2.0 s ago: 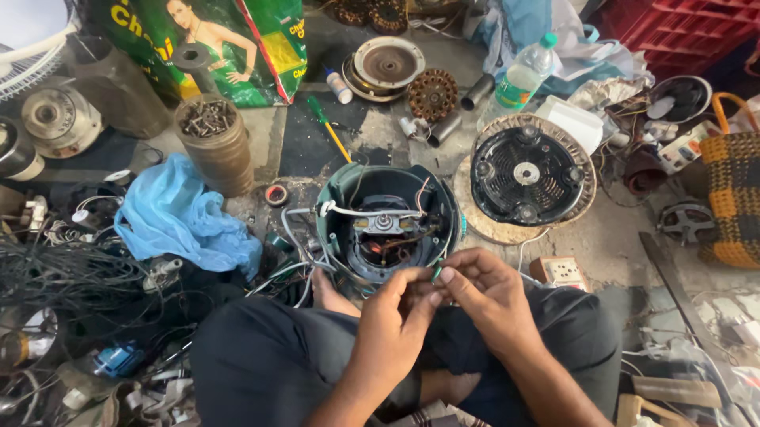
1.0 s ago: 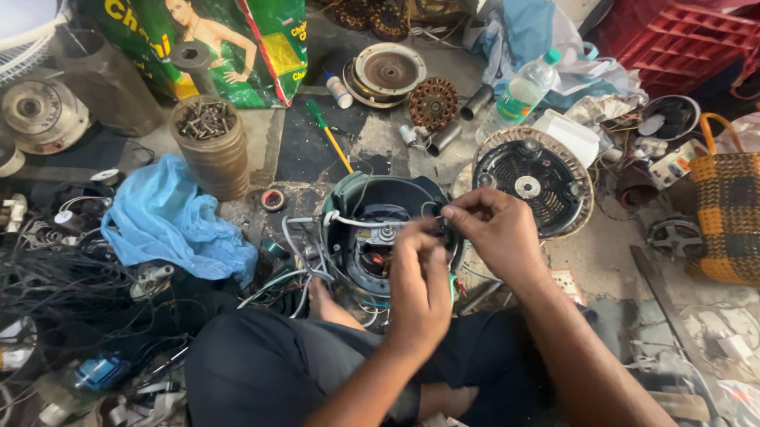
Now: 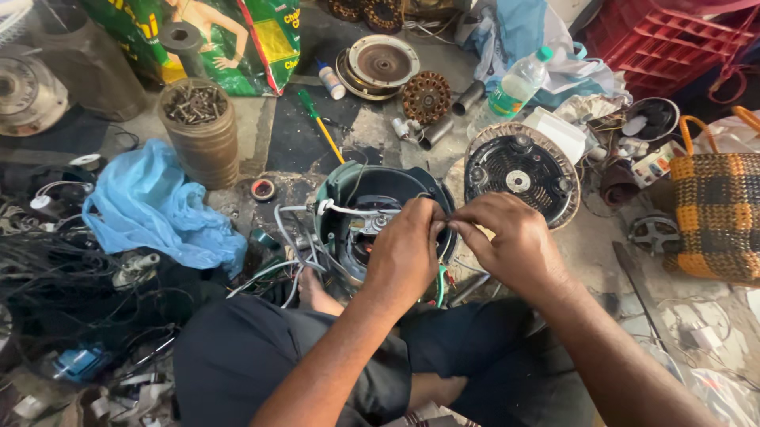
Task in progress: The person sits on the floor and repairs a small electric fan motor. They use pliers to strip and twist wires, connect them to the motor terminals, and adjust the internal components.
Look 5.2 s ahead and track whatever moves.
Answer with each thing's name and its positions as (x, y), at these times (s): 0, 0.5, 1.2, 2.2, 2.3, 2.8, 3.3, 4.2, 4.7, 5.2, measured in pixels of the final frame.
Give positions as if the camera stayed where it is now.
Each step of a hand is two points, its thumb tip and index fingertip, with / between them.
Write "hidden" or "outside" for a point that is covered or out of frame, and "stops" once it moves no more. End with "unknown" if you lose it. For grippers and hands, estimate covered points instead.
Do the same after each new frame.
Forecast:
thin dark lead wire: (446, 222) (449, 236) (448, 240) (467, 207) (468, 208) (468, 205) (469, 206) (469, 211) stops
left hand: (439, 221)/(434, 219) (434, 239)/(436, 227) (436, 241)/(436, 225) (463, 206)/(451, 220) (462, 205)/(449, 221) (459, 201)/(460, 204) (461, 204)/(459, 204) (458, 209)/(460, 207) (458, 210)/(460, 207) (456, 212)/(454, 196)
right hand: (456, 228)/(459, 218) (459, 237)/(457, 234) (461, 251)/(465, 233) (474, 207)/(475, 206) (473, 207)/(475, 207) (477, 207)/(474, 209) (476, 209)/(473, 211) (472, 219)/(479, 214) (475, 212)/(467, 222) (482, 208)/(480, 208)

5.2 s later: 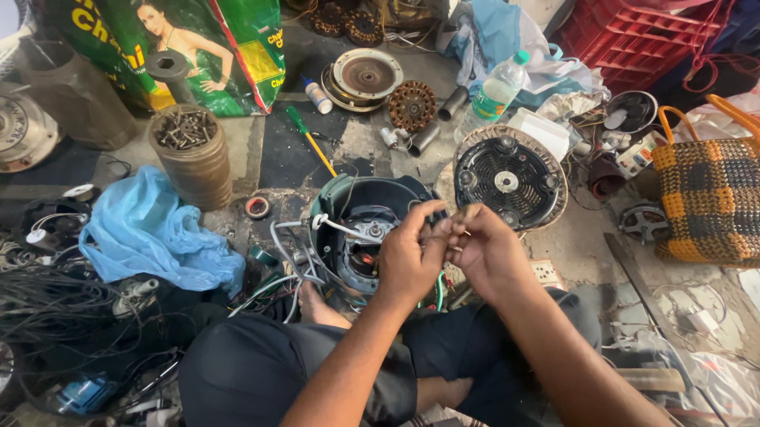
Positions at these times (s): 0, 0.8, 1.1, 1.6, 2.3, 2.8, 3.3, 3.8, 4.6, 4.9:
thin dark lead wire: (451, 222) (445, 217) (449, 226) (453, 230) (452, 226) (452, 214) (435, 234) (453, 227) (443, 233) (447, 232)
left hand: (443, 223)/(440, 207) (434, 215)/(428, 219) (443, 222)/(438, 221) (448, 230)/(451, 225) (442, 227)/(449, 222) (430, 218)/(436, 212) (423, 231)/(424, 229) (439, 229)/(444, 222) (437, 232)/(439, 229) (439, 231)/(442, 230)
right hand: (469, 216)/(466, 217) (459, 222)/(454, 226) (458, 225)/(455, 227) (464, 235)/(460, 232) (457, 245)/(458, 241) (458, 222)/(461, 228) (455, 245)/(459, 233) (453, 236)/(448, 240) (460, 235)/(449, 240) (457, 243)/(460, 231)

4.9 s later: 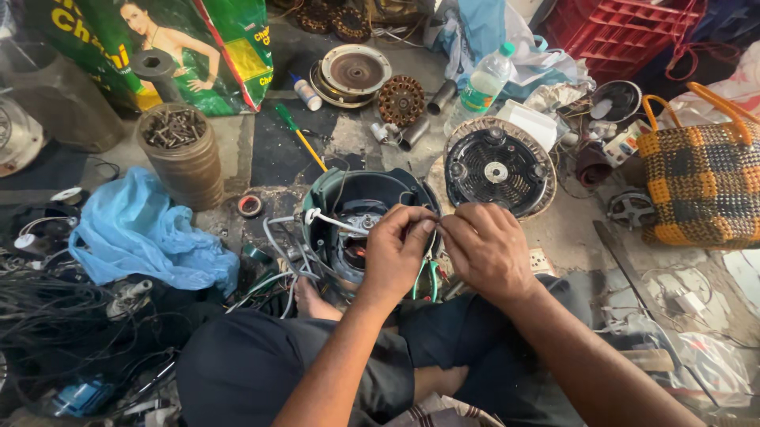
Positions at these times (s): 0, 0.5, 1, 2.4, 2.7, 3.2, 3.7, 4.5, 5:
thin dark lead wire: (437, 222) (435, 225) (431, 222) (411, 203) stops
left hand: (430, 222)/(433, 221) (426, 222)/(429, 220) (423, 220)/(425, 216) (408, 227)/(404, 227) (401, 223)/(401, 224) (399, 227)/(402, 225) (406, 226)/(403, 220) (399, 223)/(400, 218) (399, 222)/(401, 215)
right hand: (447, 233)/(450, 221) (445, 234)/(451, 228) (440, 230)/(437, 228) (443, 222)/(435, 215) (448, 228)/(436, 222) (444, 224)/(429, 216) stops

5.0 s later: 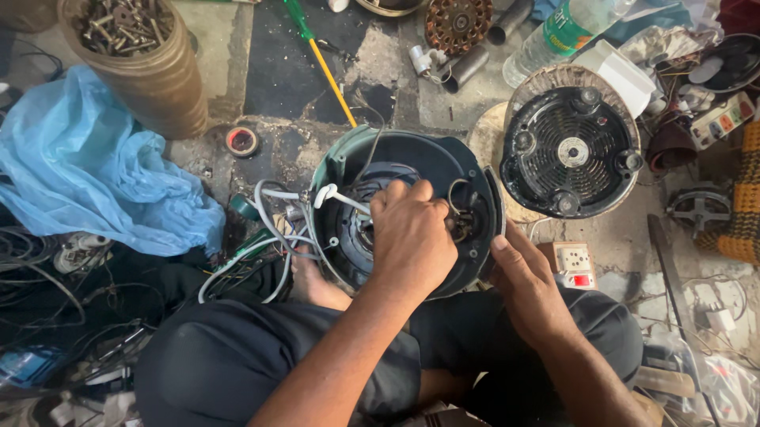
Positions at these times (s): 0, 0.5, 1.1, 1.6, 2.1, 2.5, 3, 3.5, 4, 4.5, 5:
grey power cable: (351, 202) (347, 202) (350, 207) (420, 248) (376, 223) (357, 208) (372, 229) (357, 236) (351, 235) (350, 235) (351, 227)
left hand: (442, 220)/(445, 209) (441, 224)/(440, 214) (450, 225)/(441, 215) (407, 227)/(409, 207) (461, 254)/(434, 201) (441, 237)/(412, 213) (447, 256)/(456, 237) (444, 249)/(441, 229) (408, 260)/(413, 247) (428, 252)/(422, 235) (434, 257)/(433, 239)
right hand: (502, 239)/(482, 212) (496, 239)/(486, 217) (496, 241)/(482, 214) (533, 243)/(502, 220) (533, 293)/(524, 262) (502, 266)/(504, 248) (484, 266)/(485, 246) (456, 271)/(459, 252) (455, 260)/(466, 256) (459, 249)/(466, 230) (478, 239)/(485, 226)

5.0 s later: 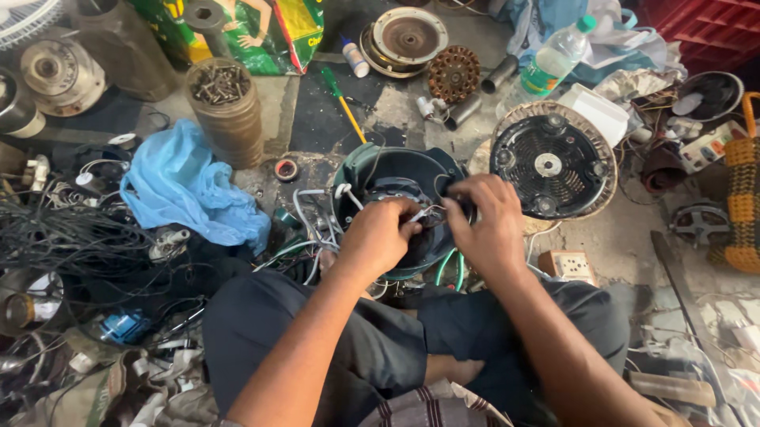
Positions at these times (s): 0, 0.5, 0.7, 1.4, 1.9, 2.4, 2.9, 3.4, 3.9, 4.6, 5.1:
red-handled wire stripper: hidden hidden hidden hidden hidden hidden hidden (502, 288) (530, 293) (482, 241) (471, 221)
grey power cable: (359, 204) (362, 199) (361, 200) (359, 198) (356, 202) (352, 203) (353, 205) (382, 219) (360, 206) (356, 200) (350, 199)
left hand: (420, 226)/(420, 214) (428, 215)/(420, 208) (428, 212)/(417, 209) (417, 211)/(415, 199) (411, 210)/(408, 199) (413, 216)/(409, 206) (414, 229)/(410, 201) (487, 316)/(467, 264) (417, 250)/(406, 212) (420, 222)/(419, 215) (414, 224)/(421, 215)
right hand: (447, 205)/(451, 194) (513, 255)/(517, 242) (467, 278)/(466, 266) (425, 295)/(429, 284) (435, 293)/(439, 272) (468, 282)/(464, 274) (501, 266)/(506, 259) (502, 319)/(496, 286) (519, 316)/(510, 285) (485, 268)/(488, 208) (477, 247)/(479, 187)

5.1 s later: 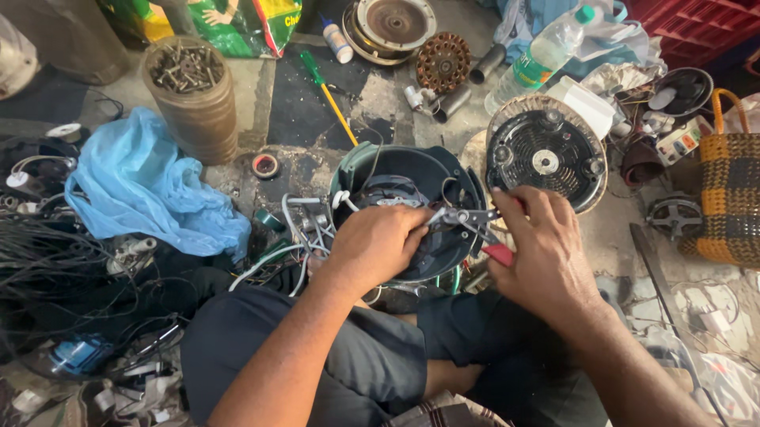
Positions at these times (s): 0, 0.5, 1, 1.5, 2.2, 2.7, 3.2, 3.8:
dark green motor housing: (407, 213) (407, 213) (395, 223) (393, 227) (417, 200) stops
red-handled wire stripper: (487, 228) (497, 249) (552, 295) (546, 294) (537, 295) (560, 286) (584, 277) (507, 259)
grey power cable: (354, 208) (356, 198) (417, 209) (417, 209) (417, 209) hidden hidden (364, 201)
short wire offcut: hidden hidden hidden hidden (361, 40) outside hidden hidden
left hand: (424, 232)/(429, 221) (416, 220)/(416, 218) (414, 185)/(405, 188) (408, 197)/(400, 198) (377, 130)/(365, 127) outside (428, 191)/(426, 180) (423, 241)/(427, 232)
right hand: (493, 256)/(497, 191) (506, 272)/(514, 209) (544, 304)/(567, 264) (540, 302)/(560, 263) (535, 310)/(562, 265) (517, 284)/(521, 264) (575, 285)/(595, 243) (507, 292)/(513, 224)

